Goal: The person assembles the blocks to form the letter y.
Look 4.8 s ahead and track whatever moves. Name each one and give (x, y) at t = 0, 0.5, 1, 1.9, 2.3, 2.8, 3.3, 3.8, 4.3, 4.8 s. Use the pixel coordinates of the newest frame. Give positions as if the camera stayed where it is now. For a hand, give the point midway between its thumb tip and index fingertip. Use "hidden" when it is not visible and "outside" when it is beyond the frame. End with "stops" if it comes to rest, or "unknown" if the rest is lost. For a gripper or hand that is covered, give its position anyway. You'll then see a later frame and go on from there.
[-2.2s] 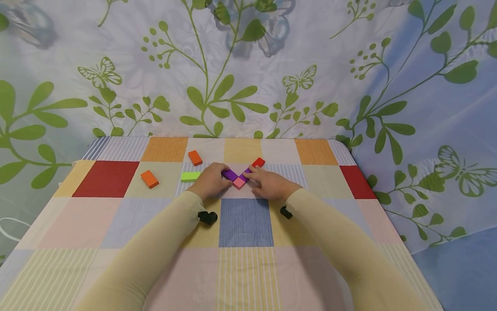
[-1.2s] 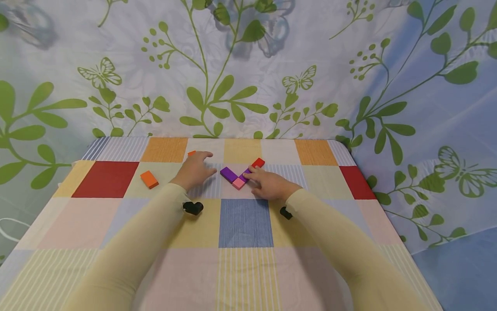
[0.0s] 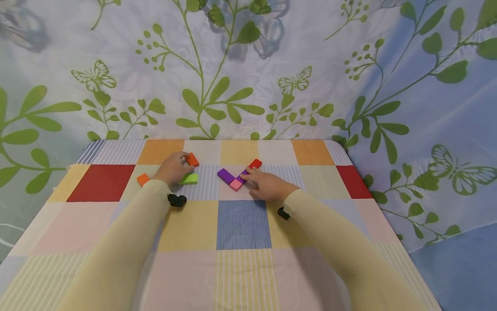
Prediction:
orange rectangular block: (193, 160) (193, 160) (193, 160) (193, 160) (198, 160) (204, 161) (211, 162) (213, 164) stops
left hand: (194, 162) (193, 162) (193, 162) (193, 162) (198, 162) (206, 162) (212, 164) (214, 165) stops

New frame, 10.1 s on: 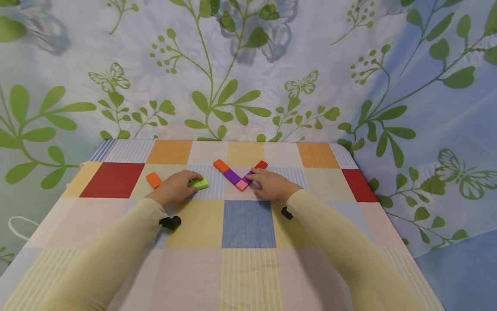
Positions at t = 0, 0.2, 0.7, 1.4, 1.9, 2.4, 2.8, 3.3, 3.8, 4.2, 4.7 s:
lime green rectangular block: (200, 183) (202, 185) (212, 190) (226, 193) (231, 194) stops
left hand: (202, 185) (205, 187) (215, 192) (230, 196) (236, 197) (236, 197) (236, 197) (237, 197) (237, 197) (237, 197) (226, 193)

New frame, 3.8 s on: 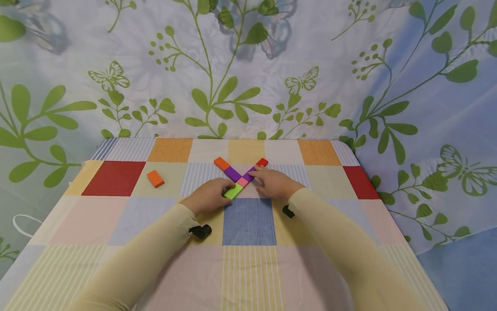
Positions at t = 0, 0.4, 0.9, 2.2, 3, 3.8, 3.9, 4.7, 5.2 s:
left hand: (237, 195) (237, 195) (226, 191) (165, 180) (159, 181) stops

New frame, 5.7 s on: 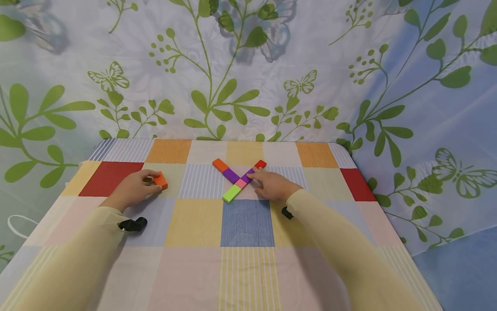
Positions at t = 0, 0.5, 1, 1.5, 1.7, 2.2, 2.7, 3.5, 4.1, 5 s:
orange rectangular block: (161, 181) (171, 183) (182, 188) (196, 195) (201, 198) (208, 202) (212, 207) (214, 209) (214, 208) (217, 207)
left hand: (164, 183) (174, 185) (185, 190) (199, 198) (204, 200) (210, 205) (214, 209) (216, 214) stops

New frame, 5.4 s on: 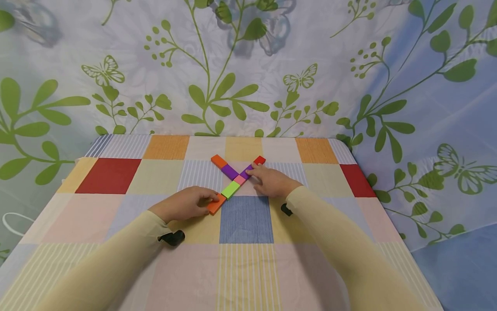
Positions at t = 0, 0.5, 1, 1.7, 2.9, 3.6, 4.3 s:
left hand: (218, 208) (219, 208) (219, 208) (220, 207) (220, 206) (220, 205) (203, 189)

